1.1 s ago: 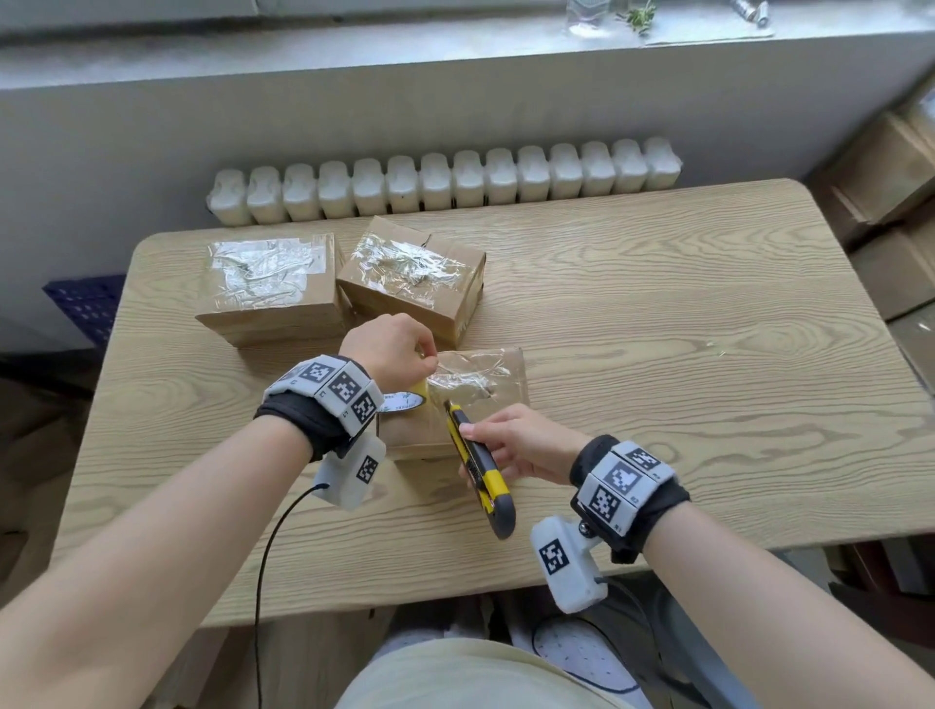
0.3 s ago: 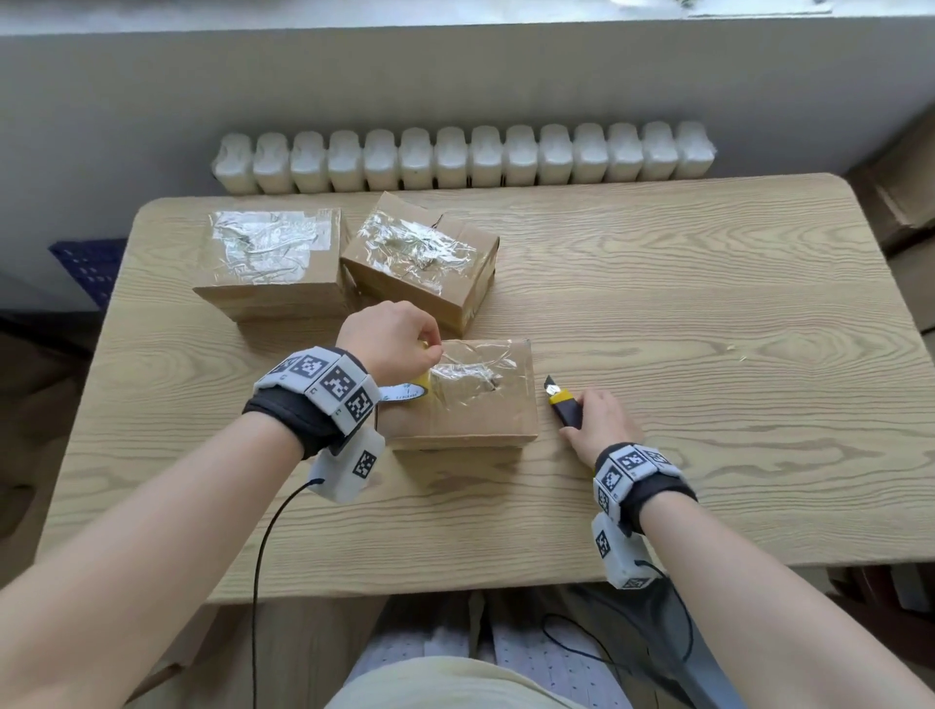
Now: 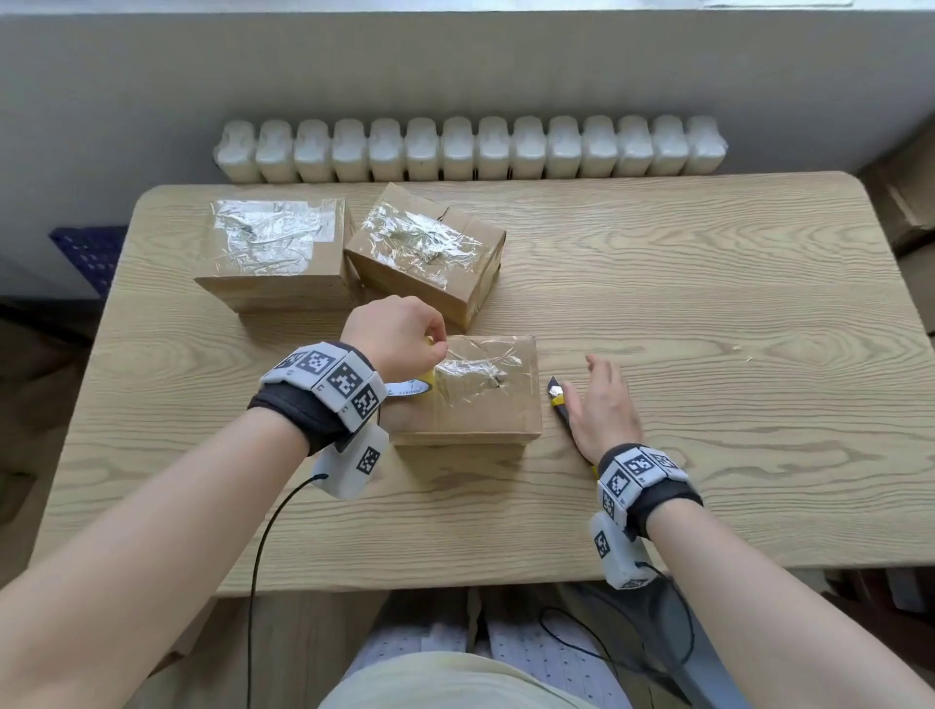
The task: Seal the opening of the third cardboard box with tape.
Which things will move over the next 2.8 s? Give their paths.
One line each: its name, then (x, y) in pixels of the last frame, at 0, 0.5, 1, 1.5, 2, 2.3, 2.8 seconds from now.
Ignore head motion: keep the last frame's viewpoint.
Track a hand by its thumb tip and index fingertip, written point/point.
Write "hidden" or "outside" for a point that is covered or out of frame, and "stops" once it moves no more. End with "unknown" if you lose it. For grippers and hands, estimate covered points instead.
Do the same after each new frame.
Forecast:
roll of clear yellowish tape: (403, 386) (367, 387) (297, 397) (309, 402) (317, 406) stops
left hand: (447, 333)/(447, 341) (422, 346)/(418, 351) (344, 368)/(326, 366) (342, 409)/(341, 385) (358, 401)/(364, 386) (418, 404)/(428, 359) (436, 417)/(440, 354)
right hand: (561, 381)/(588, 354) (454, 420)/(471, 356) (445, 418)/(445, 364) (449, 410)/(438, 369) (463, 411)/(470, 358) (473, 410)/(478, 353) (516, 401)/(545, 344)

